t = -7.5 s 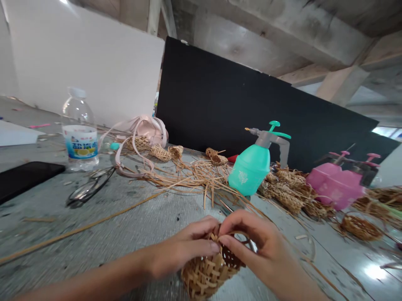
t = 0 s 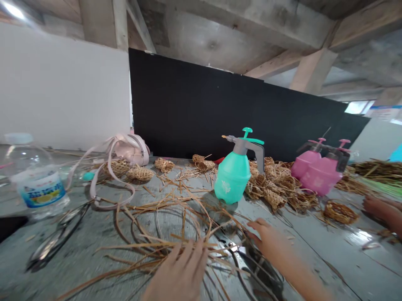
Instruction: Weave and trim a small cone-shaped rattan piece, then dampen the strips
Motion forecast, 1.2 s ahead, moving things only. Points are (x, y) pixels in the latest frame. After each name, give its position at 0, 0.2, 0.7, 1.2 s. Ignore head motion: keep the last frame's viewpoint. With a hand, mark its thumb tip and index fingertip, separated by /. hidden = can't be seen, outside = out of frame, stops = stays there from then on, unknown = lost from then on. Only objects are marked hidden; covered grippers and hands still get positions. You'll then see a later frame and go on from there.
single rattan strip: (242, 218) (247, 220) (244, 196) hidden
left hand: (186, 280)/(207, 262) (173, 265)/(197, 243) (181, 246)/(196, 237) (194, 293)/(212, 268)
right hand: (241, 232)/(241, 233) (255, 231)/(258, 235) (258, 211)/(260, 214) (235, 224)/(237, 221)

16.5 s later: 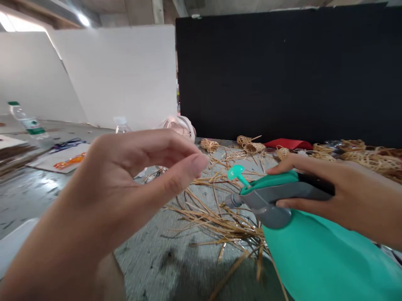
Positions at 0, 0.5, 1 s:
green pump spray bottle: (311, 255) (282, 245) (278, 240)
left hand: (207, 152)/(212, 177) (201, 149)/(203, 172) (203, 147)/(205, 171)
right hand: (279, 190)/(263, 174) (246, 190)/(238, 180) (244, 188)/(237, 177)

